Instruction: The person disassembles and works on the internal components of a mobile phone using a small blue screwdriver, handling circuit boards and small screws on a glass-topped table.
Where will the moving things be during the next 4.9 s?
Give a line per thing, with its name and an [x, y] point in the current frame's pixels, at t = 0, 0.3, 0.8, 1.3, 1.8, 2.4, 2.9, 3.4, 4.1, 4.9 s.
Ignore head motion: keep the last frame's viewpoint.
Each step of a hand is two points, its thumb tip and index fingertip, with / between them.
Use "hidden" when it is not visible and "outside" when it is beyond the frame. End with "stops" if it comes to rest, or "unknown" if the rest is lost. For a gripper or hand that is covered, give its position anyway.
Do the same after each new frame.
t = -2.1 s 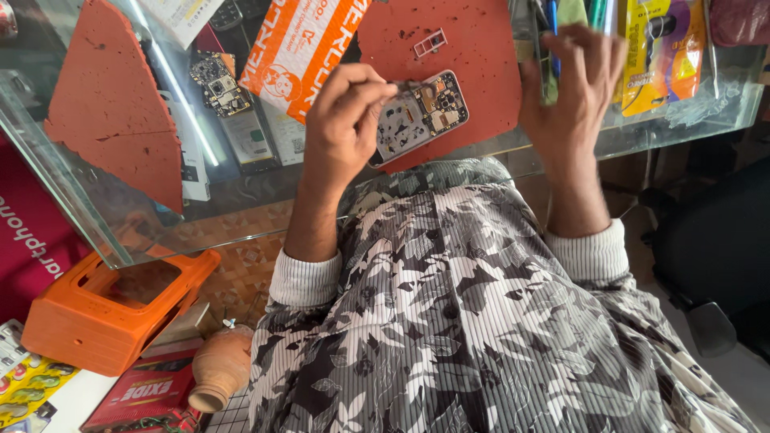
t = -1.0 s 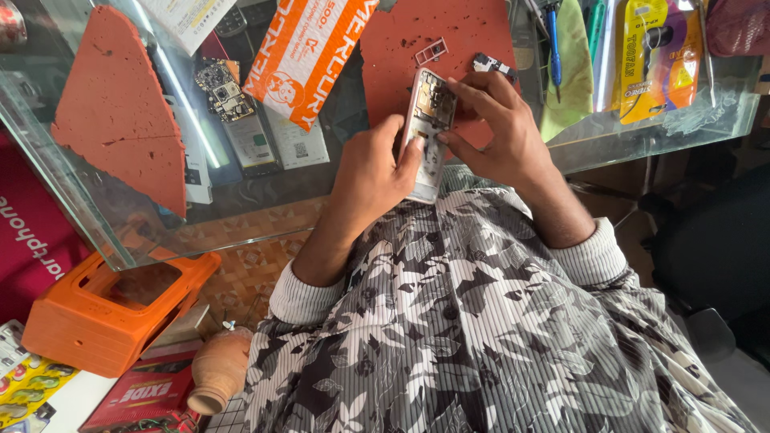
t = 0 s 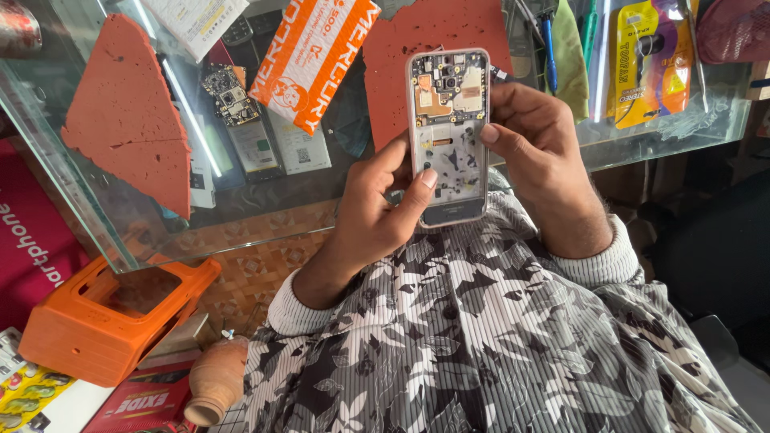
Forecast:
opened pink-edged smartphone: [449, 137] [462, 142] [457, 166] [457, 170] [455, 170] [458, 176] [452, 169] [401, 143] [417, 124] [433, 158]
left hand: [432, 172]/[442, 139] [441, 178]/[445, 150] [439, 159]/[437, 161] [436, 164]/[442, 160] [432, 165]/[435, 162] [416, 172]/[442, 138] [430, 163]/[441, 138] [400, 128]/[384, 131] [427, 112]/[421, 82] [423, 147]/[423, 109]
right hand: [485, 127]/[469, 100] [486, 134]/[482, 128] [476, 164]/[460, 140] [466, 159]/[458, 144] [471, 164]/[461, 152] [481, 156]/[455, 142] [483, 152]/[455, 140] [508, 107]/[506, 100] [562, 69]/[567, 52] [490, 96]/[509, 57]

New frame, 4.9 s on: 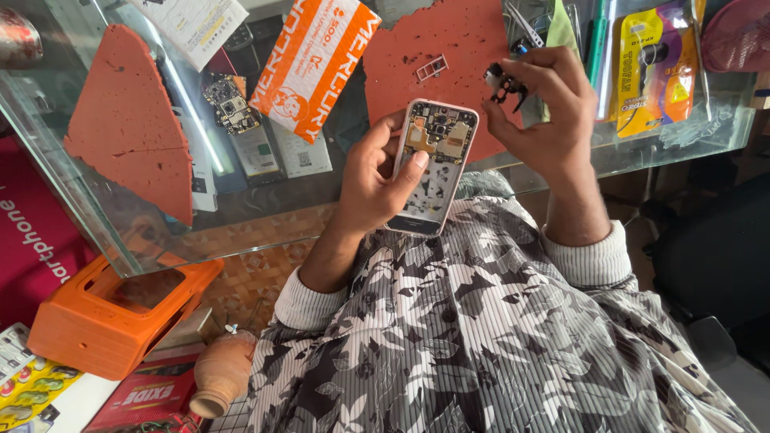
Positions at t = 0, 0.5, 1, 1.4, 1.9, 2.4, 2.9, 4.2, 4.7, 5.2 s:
opened pink-edged smartphone: [431, 167] [445, 177] [450, 182] [444, 191] [448, 194] [453, 206] [461, 212] [461, 213] [459, 213] [455, 209]
small black motherboard cover: [505, 84] [468, 135] [467, 140] [452, 153] [456, 159] [458, 174] [466, 184] [469, 176] [466, 178] [457, 174]
left hand: [421, 157]/[421, 118] [438, 170]/[434, 124] [440, 180]/[435, 131] [430, 158]/[431, 140] [438, 164]/[430, 142] [455, 180]/[443, 163] [459, 184]/[454, 170] [458, 186]/[460, 170] [454, 186]/[454, 182] [444, 183]/[442, 182]
right hand: [489, 104]/[507, 66] [463, 169]/[473, 137] [451, 173]/[454, 140] [484, 185]/[490, 122] [488, 163]/[492, 168] [488, 169]/[499, 179] [489, 168]/[485, 159] [497, 184]/[464, 149] [498, 181]/[474, 169] [499, 189]/[481, 180]

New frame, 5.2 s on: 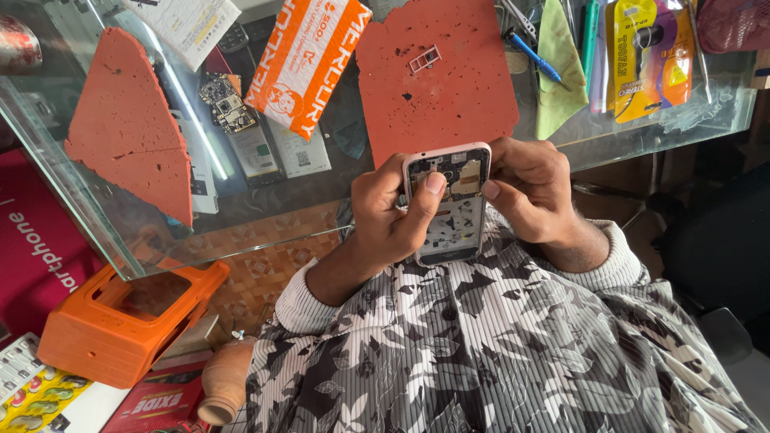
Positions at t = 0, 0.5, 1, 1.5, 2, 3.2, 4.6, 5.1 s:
opened pink-edged smartphone: [449, 204] [451, 201] [457, 210] [461, 220] [467, 215] [464, 221] [453, 210] [392, 156]
small black motherboard cover: [449, 168] [453, 171] [461, 183] [467, 191] [474, 185] [470, 192] [457, 177] [420, 129]
left hand: [436, 178]/[435, 178] [443, 180]/[441, 177] [449, 187]/[440, 195] [453, 192]/[438, 211] [461, 201]/[459, 179] [453, 194]/[444, 203] [429, 181]/[428, 194] [416, 118]/[398, 105]
right hand: [492, 183]/[475, 175] [492, 173]/[474, 169] [488, 177]/[484, 177] [494, 182]/[492, 179] [485, 187]/[475, 167] [490, 180]/[477, 182] [493, 186]/[482, 187] [544, 70]/[549, 53]

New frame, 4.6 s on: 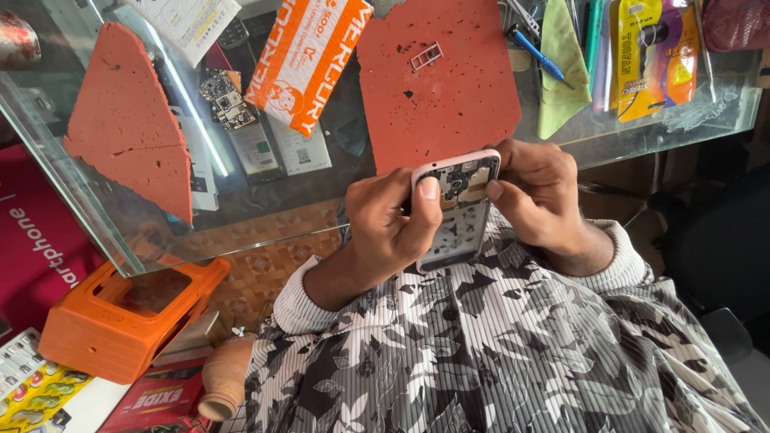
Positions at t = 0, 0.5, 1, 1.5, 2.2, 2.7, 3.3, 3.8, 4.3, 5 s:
opened pink-edged smartphone: [455, 209] [393, 154] [403, 130] [403, 130] [403, 130] [403, 130] [403, 130] [409, 125] [409, 124] [397, 134]
small black motherboard cover: [458, 176] [421, 128] [437, 116] stops
small blue screwdriver: [540, 57] [540, 57] [540, 38] [536, 69] [509, 102] [472, 141] [448, 138] [436, 121] [431, 121] [420, 124]
left hand: [430, 180]/[430, 192] [417, 116]/[398, 102] [432, 72]/[418, 66] [406, 53]/[399, 57] [412, 111]/[394, 94] [437, 133]/[419, 122] [435, 129]/[415, 113] [419, 118]/[415, 102] [413, 114]/[407, 101] [407, 44]/[400, 44]
right hand: [495, 184]/[483, 186] [546, 67]/[552, 50] [542, 61]/[551, 35] [524, 79]/[561, 42] [494, 104]/[557, 75] [464, 134]/[515, 132] [453, 133]/[478, 128] [452, 117]/[463, 105] [437, 120]/[462, 106] [424, 113]/[454, 97]

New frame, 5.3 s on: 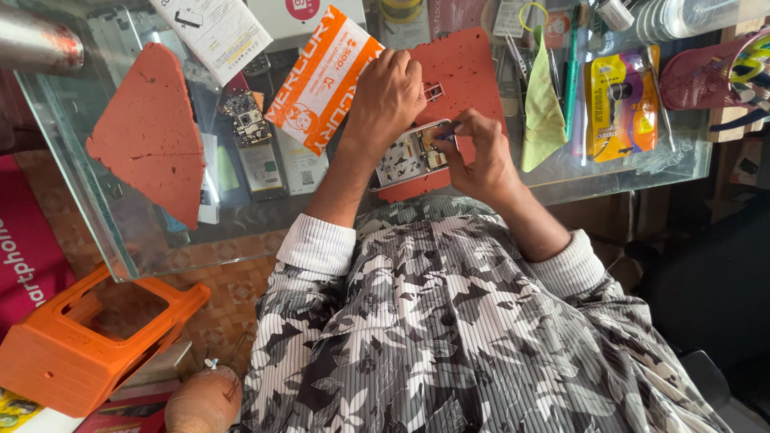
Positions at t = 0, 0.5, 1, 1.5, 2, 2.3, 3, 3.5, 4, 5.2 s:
small blue screwdriver: [443, 143] [445, 139] [443, 136] [446, 130] [480, 161] [474, 159] [473, 153] [471, 156] [483, 151] [500, 152]
left hand: [413, 80]/[407, 79] [414, 87]/[405, 82] [414, 136]/[398, 118] [418, 154]/[397, 135] [432, 162]/[405, 139] [434, 163]/[409, 140] [445, 162]/[446, 138] [438, 150]/[436, 127] [425, 71]/[418, 69] [442, 156]/[433, 139]
right hand: [432, 141]/[461, 123] [439, 143]/[463, 131] [439, 140]/[455, 133] [442, 135]/[465, 124] [469, 163]/[517, 160] [461, 162]/[507, 161] [476, 157]/[496, 148] [462, 163]/[493, 155] [463, 157]/[503, 146] [483, 154]/[534, 146]

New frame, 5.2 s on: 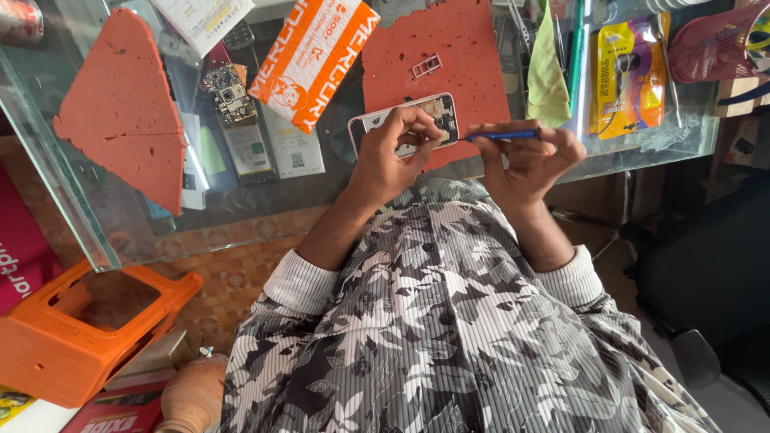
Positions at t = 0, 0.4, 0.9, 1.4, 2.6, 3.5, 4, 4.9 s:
small blue screwdriver: [498, 135] [485, 151] [458, 145] [456, 145] [453, 144] [503, 129] [491, 143] [485, 136]
left hand: [437, 139]/[426, 122] [443, 151]/[428, 125] [427, 144]/[421, 117] [421, 153]/[426, 119] [411, 28]/[406, 24] [430, 133]/[415, 111] [445, 143]/[426, 116] [449, 131]/[433, 114]
right hand: [480, 137]/[535, 129] [463, 152]/[518, 151] [459, 147]/[477, 149] [459, 147]/[473, 148] [444, 151]/[465, 143] [482, 132]/[537, 128] [472, 144]/[523, 146] [476, 137]/[514, 141]

